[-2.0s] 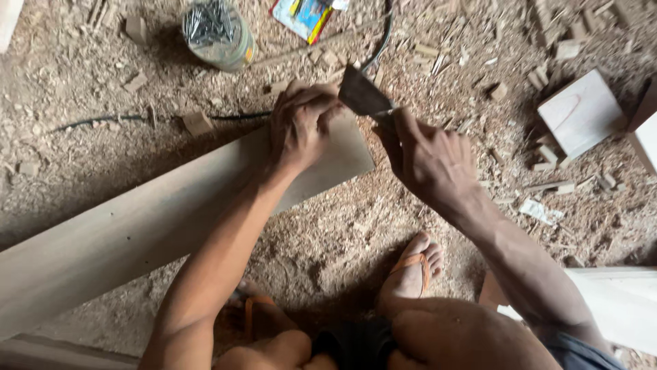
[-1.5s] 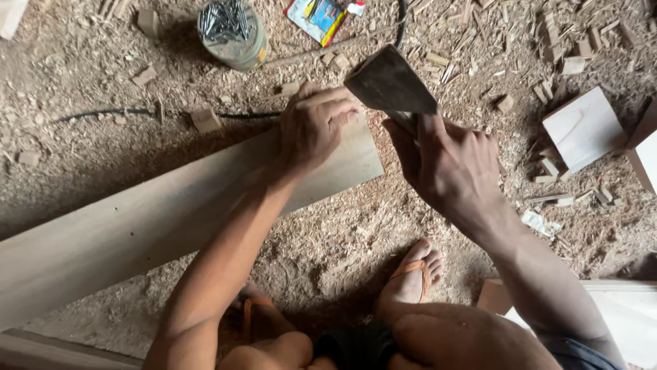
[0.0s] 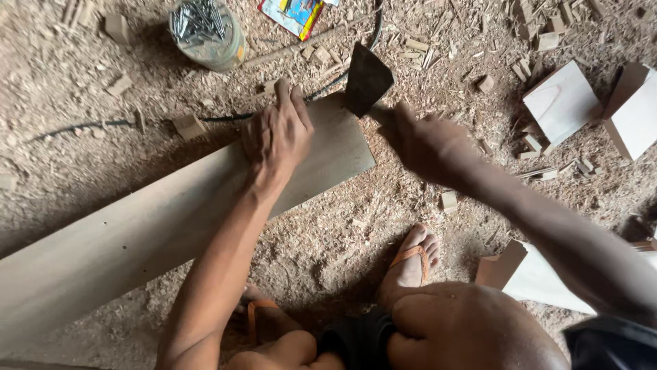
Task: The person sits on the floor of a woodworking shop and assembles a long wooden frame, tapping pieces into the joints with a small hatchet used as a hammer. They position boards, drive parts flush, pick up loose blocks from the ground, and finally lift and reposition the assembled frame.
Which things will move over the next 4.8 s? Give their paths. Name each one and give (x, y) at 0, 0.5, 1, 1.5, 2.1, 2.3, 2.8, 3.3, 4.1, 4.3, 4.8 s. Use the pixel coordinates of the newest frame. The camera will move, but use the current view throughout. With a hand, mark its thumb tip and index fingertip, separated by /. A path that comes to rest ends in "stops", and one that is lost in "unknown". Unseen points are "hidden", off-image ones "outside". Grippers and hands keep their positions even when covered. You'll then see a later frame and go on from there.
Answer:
small hatchet: (382, 109) (383, 104) (379, 130) (372, 140) (372, 161) (371, 162) (370, 161) (431, 160) (430, 183) (428, 182) (414, 179)
long wooden frame: (142, 232) (141, 228) (142, 231) (131, 235) (103, 248) (103, 248) (103, 248) (144, 233) (141, 229) (146, 207) (133, 184)
small metal nail: hidden hidden hidden hidden hidden hidden (217, 80) (381, 160) hidden hidden hidden
left hand: (295, 92)/(285, 88) (298, 91)/(288, 87) (300, 93)/(291, 86) (296, 102)/(284, 88) (184, 49)/(181, 45) (175, 64)/(176, 41) (208, 77)/(212, 73) (362, 155)/(359, 151) (318, 174)/(315, 177) (291, 135)/(289, 123) (240, 58)/(240, 37)
right hand: (382, 125)/(388, 109) (391, 129)/(398, 118) (385, 141)/(395, 132) (383, 155)/(382, 147) (377, 170)/(383, 171) (378, 170)/(380, 165) (373, 170)/(382, 172) (418, 179)/(424, 176) (416, 196)/(431, 202) (414, 194)/(426, 201) (402, 194)/(412, 202)

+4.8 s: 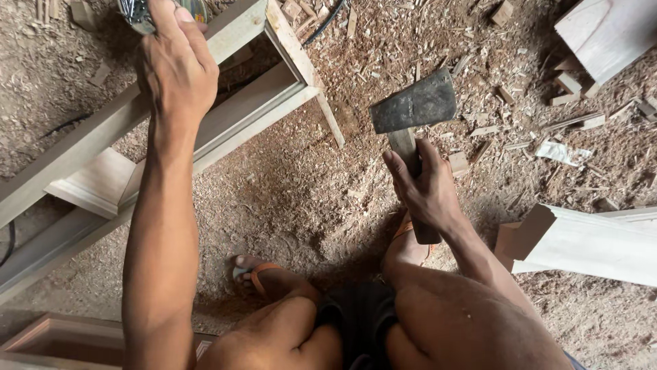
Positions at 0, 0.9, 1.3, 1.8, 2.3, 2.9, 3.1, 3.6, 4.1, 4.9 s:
small hatchet: (404, 141) (386, 159) (365, 148) (362, 144) (398, 149) (382, 142) (409, 151) (476, 162) (433, 153) (377, 106)
long wooden frame: (118, 170) (161, 188) (148, 194) (152, 197) (134, 215) (131, 218) stops
left hand: (181, 24)/outside (227, 98)/(219, 99) (220, 95)/(210, 101) (237, 92)/(232, 89) (323, 129)/(322, 123) (327, 126)/(327, 117) (332, 124)/(328, 118) (257, 106)/(235, 78) (248, 103)/(205, 72) (251, 103)/(208, 71)
right hand: (389, 159)/(405, 167) (385, 179)/(396, 175) (373, 172)/(379, 159) (370, 171)/(376, 159) (392, 175)/(408, 165) (394, 155)/(394, 129) (396, 153)/(393, 126) (419, 168)/(424, 153) (393, 142)/(396, 132) (388, 123)/(391, 100)

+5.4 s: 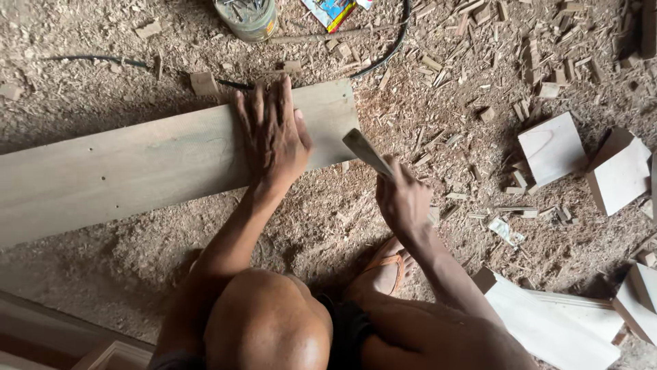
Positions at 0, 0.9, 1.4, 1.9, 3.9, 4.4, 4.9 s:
small hatchet: (384, 169) (398, 231) stops
long wooden frame: (119, 173) (270, 142) hidden hidden hidden hidden (143, 161)
left hand: (297, 112)/(282, 77) (271, 186)/(297, 149) unknown
right hand: (386, 161)/(388, 148) (384, 246)/(385, 241) (380, 242)/(383, 240) (383, 245)/(386, 239) (380, 233)/(387, 237) (380, 234)/(389, 239) (382, 237)/(389, 243)

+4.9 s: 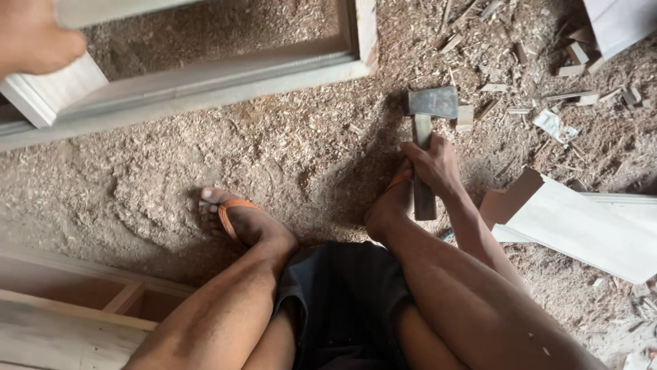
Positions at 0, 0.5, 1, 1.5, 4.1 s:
small hatchet: (423, 132) (419, 139) (422, 151) (430, 157) (400, 157)
long wooden frame: (108, 72) (130, 64) (137, 63) (128, 69) (222, 43)
left hand: (73, 41)/outside (96, 40)/outside (138, 32)/outside (141, 29)/outside (176, 29)/(143, 5)
right hand: (405, 145)/(413, 152) (404, 148)/(413, 160) (406, 151)/(416, 160) (404, 147)/(413, 156) (609, 229)/(575, 232)

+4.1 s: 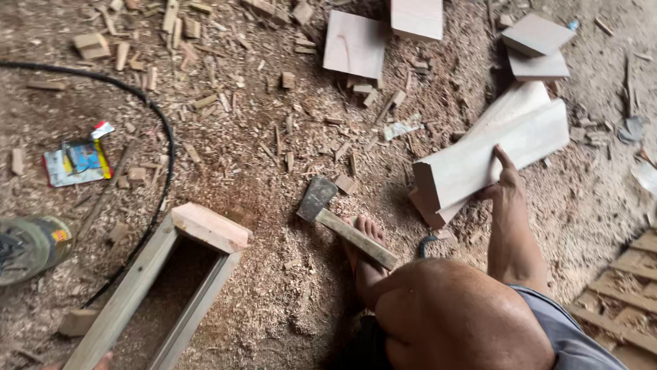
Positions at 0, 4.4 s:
right hand: (495, 143)/(485, 155) outside

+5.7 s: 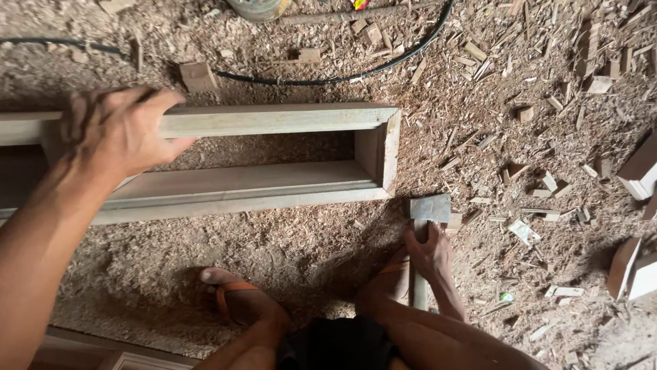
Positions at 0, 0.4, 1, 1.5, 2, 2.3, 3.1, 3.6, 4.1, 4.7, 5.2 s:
small hatchet: (422, 230) (448, 193) (446, 166) (427, 152) (411, 148) (392, 147) (392, 153) (415, 158) (419, 151) (418, 148) (442, 162)
long wooden frame: (133, 170) (131, 173) (136, 164) (130, 162) (123, 167) (105, 161) (99, 169) (111, 170) (140, 177) stops
left hand: (187, 140)/(175, 97) (176, 135)/(158, 107) (145, 143)/(120, 125) (149, 139)/(118, 124) (152, 135)/(118, 124) (153, 139)/(128, 112) (177, 127)/(159, 108) (208, 134)/(166, 114) (223, 140)/(188, 129) (219, 143)/(184, 126) (221, 143)/(181, 122)
right hand: (407, 226)/(419, 236) (428, 213)/(416, 216) (424, 185)/(398, 181) (418, 168)/(387, 165) (395, 158)/(373, 174) (383, 158)/(370, 169) (389, 156)/(371, 161) (401, 164)/(386, 169) (416, 155)/(402, 160) (408, 159)/(398, 156) (436, 173)/(420, 188)

